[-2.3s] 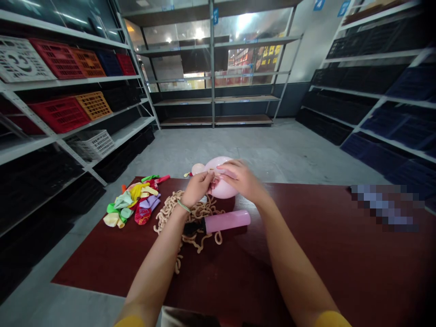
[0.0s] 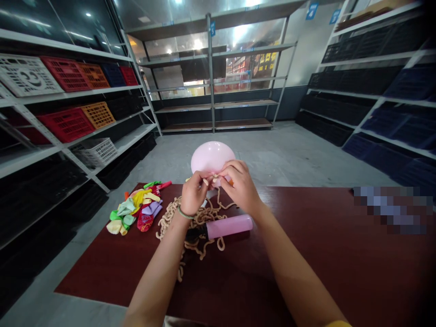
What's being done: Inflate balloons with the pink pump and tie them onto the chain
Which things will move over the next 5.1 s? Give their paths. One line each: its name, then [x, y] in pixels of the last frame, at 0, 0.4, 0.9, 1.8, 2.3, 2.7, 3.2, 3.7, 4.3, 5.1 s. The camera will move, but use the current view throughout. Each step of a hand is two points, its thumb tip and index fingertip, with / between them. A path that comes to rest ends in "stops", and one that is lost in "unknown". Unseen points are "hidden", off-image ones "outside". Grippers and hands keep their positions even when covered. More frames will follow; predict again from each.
red printed balloon: [145, 222] [145, 222] [145, 222] [145, 222] [145, 222] [144, 225] [172, 207] [173, 196] [164, 194] [166, 194]
pink hand pump: [223, 227] [223, 227] [223, 227] [223, 227] [223, 227] [223, 227] [212, 230] [219, 236] [224, 215] [223, 213]
beige rope chain: [187, 221] [187, 223] [190, 222] [190, 232] stops
left hand: [210, 178]/[210, 177] [205, 172]/[204, 176] [209, 172]/[207, 174] [192, 184]/[194, 182] [148, 226]/[144, 221] [146, 224]/[148, 225] [162, 194]/[173, 194] [171, 194]/[178, 190] [176, 196]/[170, 186] [187, 198]/[170, 188]
right hand: [222, 176]/[219, 179] [226, 177]/[221, 179] [226, 175]/[220, 171] [219, 183]/[214, 183] [177, 233]/[172, 232] [175, 233]/[172, 232] [216, 226]/[215, 220] [226, 242]/[222, 222] [228, 226]/[230, 208] [226, 224]/[229, 208]

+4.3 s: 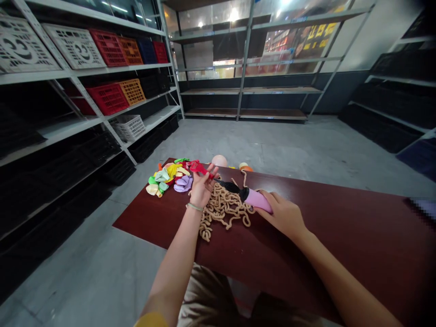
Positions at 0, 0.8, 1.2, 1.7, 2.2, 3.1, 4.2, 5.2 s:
red printed balloon: [198, 168] [202, 168] [204, 168] [209, 172] [207, 177] [163, 157] [248, 124] [207, 149]
pink hand pump: [252, 197] [251, 195] [251, 196] [249, 194] [245, 196] [243, 200] [270, 193] [246, 194]
left hand: [210, 172]/[204, 162] [222, 174]/[204, 163] [227, 177]/[208, 165] [223, 175]/[213, 172] [217, 173]/[223, 171] [184, 161]/[186, 168] [262, 144]/[260, 158] [223, 153]/[223, 164]
right hand: [257, 207]/[259, 191] [255, 205]/[259, 191] [254, 205]/[258, 192] [252, 204]/[258, 191] [248, 206]/[253, 192] [256, 209]/[253, 195] [260, 202]/[265, 193] [252, 206]/[253, 194]

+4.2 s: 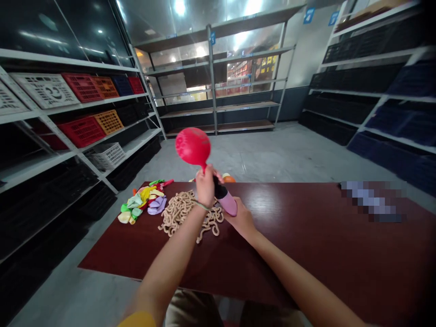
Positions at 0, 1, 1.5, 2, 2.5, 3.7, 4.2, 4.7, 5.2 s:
red printed balloon: [193, 146] [167, 170] [176, 159] [134, 158] [163, 173] [148, 144] [150, 147] [178, 155] [132, 149]
pink hand pump: [225, 200] [208, 205] [216, 199] [206, 206] [210, 203] [214, 200] [210, 201] [218, 199] [210, 202]
left hand: [206, 160]/[209, 172] [183, 172]/[184, 181] [191, 168]/[192, 177] [160, 164]/[159, 170] [185, 175]/[185, 183] [180, 155]/[181, 165] [178, 157]/[178, 166] [197, 167]/[199, 179] [170, 160]/[173, 169]
right hand: [224, 210]/[228, 200] [218, 215]/[218, 203] [223, 210]/[225, 201] [217, 215]/[216, 204] [221, 214]/[221, 205] [221, 211]/[222, 202] [217, 213]/[218, 202] [223, 210]/[224, 201] [221, 211]/[221, 202]

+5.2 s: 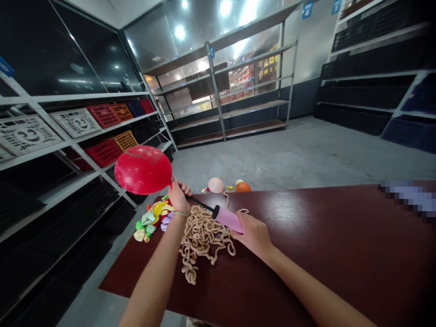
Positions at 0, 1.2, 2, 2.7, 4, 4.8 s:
red printed balloon: [143, 170] [167, 210] [179, 188] [166, 208] [164, 206] [163, 199]
pink hand pump: [224, 217] [232, 215] [240, 213] [240, 214] [235, 213] [234, 216]
left hand: [180, 176]/[183, 185] [199, 201]/[205, 210] [211, 199]/[215, 209] [194, 198]/[201, 208] [207, 200]/[212, 206] [203, 198]/[208, 204]
right hand: [238, 226]/[236, 217] [248, 222]/[241, 208] [255, 220]/[248, 205] [257, 219]/[250, 206] [251, 221]/[245, 208] [248, 223]/[242, 208]

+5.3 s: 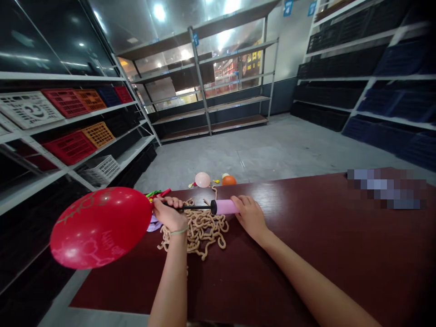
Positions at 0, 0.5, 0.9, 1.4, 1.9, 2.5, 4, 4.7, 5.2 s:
red printed balloon: [102, 227] [134, 221] [109, 206] [135, 207] [165, 181] [110, 196] [155, 184] [143, 186] [112, 193]
pink hand pump: [223, 207] [222, 207] [226, 204] [225, 202] [232, 201] [220, 203] [225, 203] [219, 206] [215, 210]
left hand: [162, 195]/[165, 201] [185, 191]/[190, 198] [168, 185]/[174, 193] [180, 185]/[185, 191] [199, 179]/[204, 185] [165, 178]/[166, 183] [196, 178]/[200, 186] [184, 181]/[187, 186] [168, 181]/[170, 186]
right hand: [239, 211]/[232, 199] [239, 212]/[232, 199] [242, 209]/[235, 196] [240, 209]/[234, 195] [242, 209]/[238, 195] [236, 212]/[230, 198] [237, 213]/[235, 199] [231, 217]/[229, 202] [231, 218]/[226, 203]

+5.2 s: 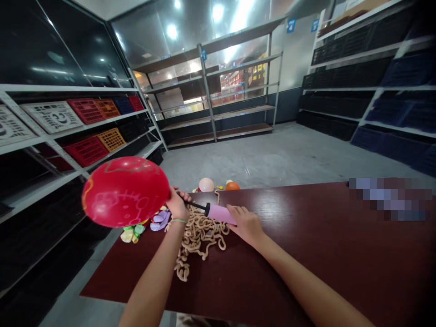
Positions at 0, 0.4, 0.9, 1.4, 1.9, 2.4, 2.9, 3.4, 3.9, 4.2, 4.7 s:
red printed balloon: [126, 192] [147, 182] [133, 191] [165, 183] [118, 186] [171, 160] [125, 182] [175, 166] [126, 199] [173, 168] [135, 170]
pink hand pump: [217, 213] [221, 210] [217, 210] [225, 206] [217, 211] [228, 205] [219, 207] [220, 207] [222, 207] [223, 208] [220, 214]
left hand: [174, 183]/[176, 188] [183, 182]/[185, 187] [178, 179]/[181, 187] [193, 181]/[198, 190] [160, 180]/[165, 186] [201, 181]/[203, 184] [170, 178]/[171, 183] [195, 184]/[196, 190] [178, 180]/[183, 186] [194, 187]/[199, 192] [169, 189]/[177, 193]
right hand: [232, 222]/[228, 207] [234, 220]/[231, 205] [231, 221]/[228, 206] [237, 216]/[235, 203] [232, 221]/[228, 207] [237, 216]/[235, 203] [234, 218]/[231, 205] stops

